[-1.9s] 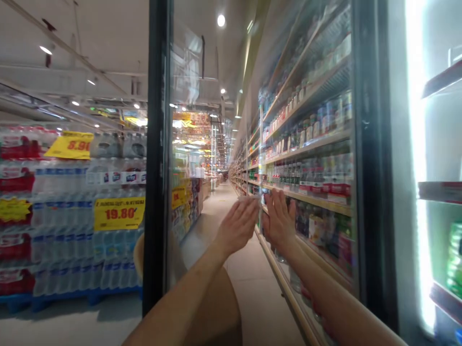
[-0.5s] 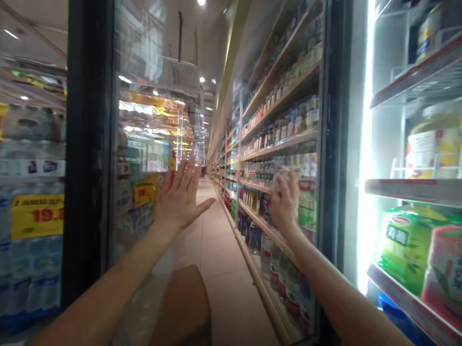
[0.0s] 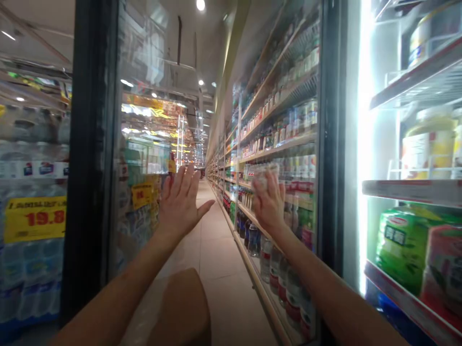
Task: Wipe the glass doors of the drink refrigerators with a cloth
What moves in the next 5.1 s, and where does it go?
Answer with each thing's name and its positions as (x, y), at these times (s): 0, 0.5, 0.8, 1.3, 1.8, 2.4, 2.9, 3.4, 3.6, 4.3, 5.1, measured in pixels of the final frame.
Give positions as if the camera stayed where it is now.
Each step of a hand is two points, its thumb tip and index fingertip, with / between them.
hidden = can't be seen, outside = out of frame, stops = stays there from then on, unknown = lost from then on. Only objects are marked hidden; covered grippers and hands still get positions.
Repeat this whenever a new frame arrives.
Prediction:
white wiping cloth: (264, 183) (243, 200) (263, 199) (238, 215) (257, 236) (290, 225) (251, 226) (269, 200) (291, 191) (301, 160) (271, 129)
left hand: (212, 199)/(200, 170) (210, 199)/(200, 170) (211, 200)/(199, 171) (210, 200)/(200, 171) (209, 200)/(200, 172) (201, 214)/(198, 190) (199, 213)/(196, 189) (199, 213)/(196, 189) (200, 213)/(196, 189) (199, 207)/(193, 182) unknown
right hand: (266, 194)/(263, 181) (249, 215)/(242, 203) (253, 216)/(251, 201) (247, 234)/(240, 220) (257, 252)/(249, 237) (273, 241)/(273, 224) (259, 242)/(253, 227) (265, 215)/(260, 200) (274, 204)/(275, 188) (288, 170)/(290, 154) (246, 156)/(243, 135)

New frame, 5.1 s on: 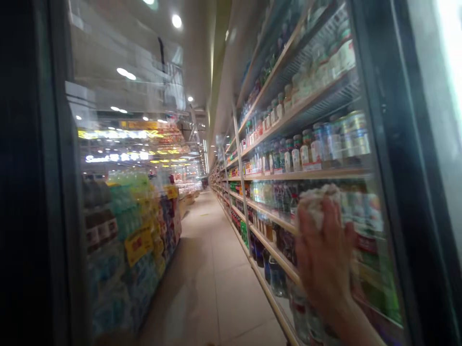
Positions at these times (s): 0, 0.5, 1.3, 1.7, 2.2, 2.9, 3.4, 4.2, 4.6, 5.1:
white wiping cloth: (318, 205) (196, 211) (158, 106) (224, 70) (248, 87) (292, 21) (248, 58) (209, 50) (268, 42) (256, 1)
right hand: (279, 254)/(269, 225) (208, 239)/(186, 205) (127, 132)/(121, 103) (210, 95)/(200, 69) (266, 94)/(250, 75) (280, 43)/(275, 30) (268, 71)/(253, 55) (232, 63)/(209, 43) (273, 58)/(261, 37) (233, 39)/(220, 20)

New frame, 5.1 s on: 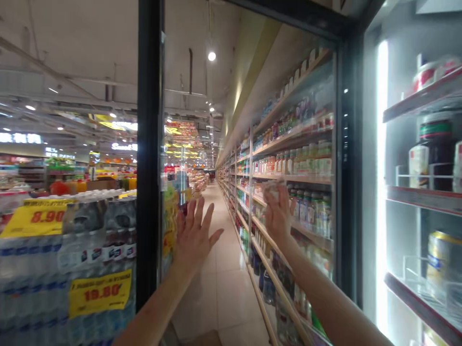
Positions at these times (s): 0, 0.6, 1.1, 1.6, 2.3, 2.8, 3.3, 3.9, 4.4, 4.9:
white wiping cloth: (275, 193) (247, 196) (234, 200) (245, 187) (258, 178) (203, 177) (239, 226) (263, 195) (250, 181) (242, 215)
left hand: (218, 226)/(212, 204) (255, 218)/(250, 195) (229, 206)/(236, 189) (243, 201)/(251, 187) (257, 186)/(264, 172) (214, 200)/(222, 182) (234, 227)/(249, 215) (259, 201)/(269, 188) (254, 204)/(263, 188) (239, 222)/(247, 203)
right hand: (262, 210)/(257, 197) (256, 213)/(251, 193) (259, 209)/(259, 193) (262, 210)/(261, 193) (277, 206)/(282, 188) (276, 206)/(280, 188) (277, 206)/(282, 188) stops

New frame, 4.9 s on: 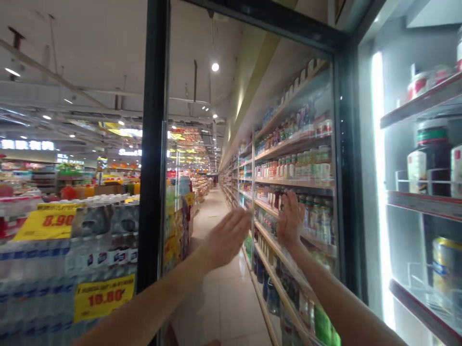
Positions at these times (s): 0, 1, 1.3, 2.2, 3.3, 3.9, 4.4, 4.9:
white wiping cloth: (243, 220) (216, 207) (300, 190) (310, 171) (267, 167) (277, 171) (265, 196) (294, 195)
left hand: (240, 227)/(248, 208) (214, 238)/(206, 210) (210, 231)/(207, 207) (231, 189)/(225, 166) (225, 181)/(218, 166) (223, 186)/(218, 168) (219, 198)/(217, 181) (217, 210)/(215, 191)
right hand: (281, 213)/(282, 194) (212, 232)/(207, 217) (285, 200)/(284, 192) (294, 181)/(290, 168) (276, 176)/(271, 165) (265, 191)/(264, 178) (267, 213)/(263, 199) (279, 212)/(277, 197)

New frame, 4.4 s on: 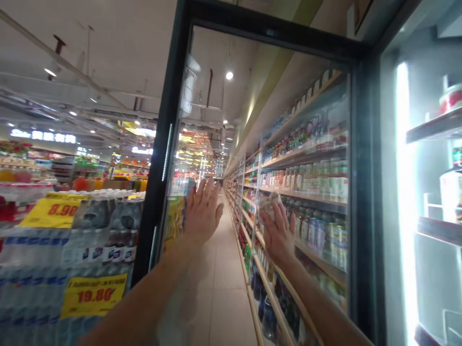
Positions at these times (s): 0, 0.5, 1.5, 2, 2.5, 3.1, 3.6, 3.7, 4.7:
white wiping cloth: (269, 206) (303, 208) (278, 226) (292, 223) (309, 224) (266, 236) (322, 223) (299, 227) (290, 179)
left hand: (220, 204)/(219, 185) (216, 216)/(216, 196) stops
right hand: (271, 225)/(267, 209) (284, 225)/(283, 209) (283, 242)/(278, 226) (290, 242)/(285, 226) (288, 247)/(286, 230) (271, 252)/(264, 238) (300, 244)/(300, 227) (293, 249)/(288, 232) (291, 195)/(284, 183)

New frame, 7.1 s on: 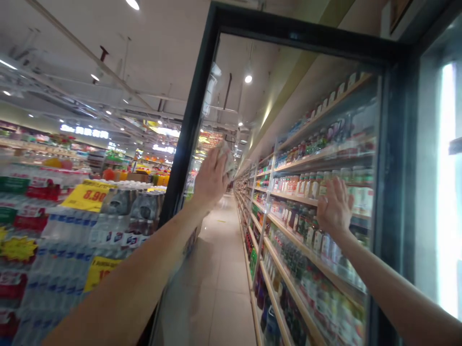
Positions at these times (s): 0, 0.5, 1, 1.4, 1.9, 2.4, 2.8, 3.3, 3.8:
white wiping cloth: (225, 159) (244, 217) (232, 213) (251, 196) (282, 221) (233, 217) (222, 200) (245, 178) (270, 173)
left hand: (239, 186)/(243, 166) (230, 218)/(242, 203) (233, 236)/(245, 222) (256, 229)/(265, 212) (274, 241)/(286, 228) (224, 229)/(237, 218) (222, 223)/(230, 207) (246, 192)/(248, 174) (268, 183)/(273, 166)

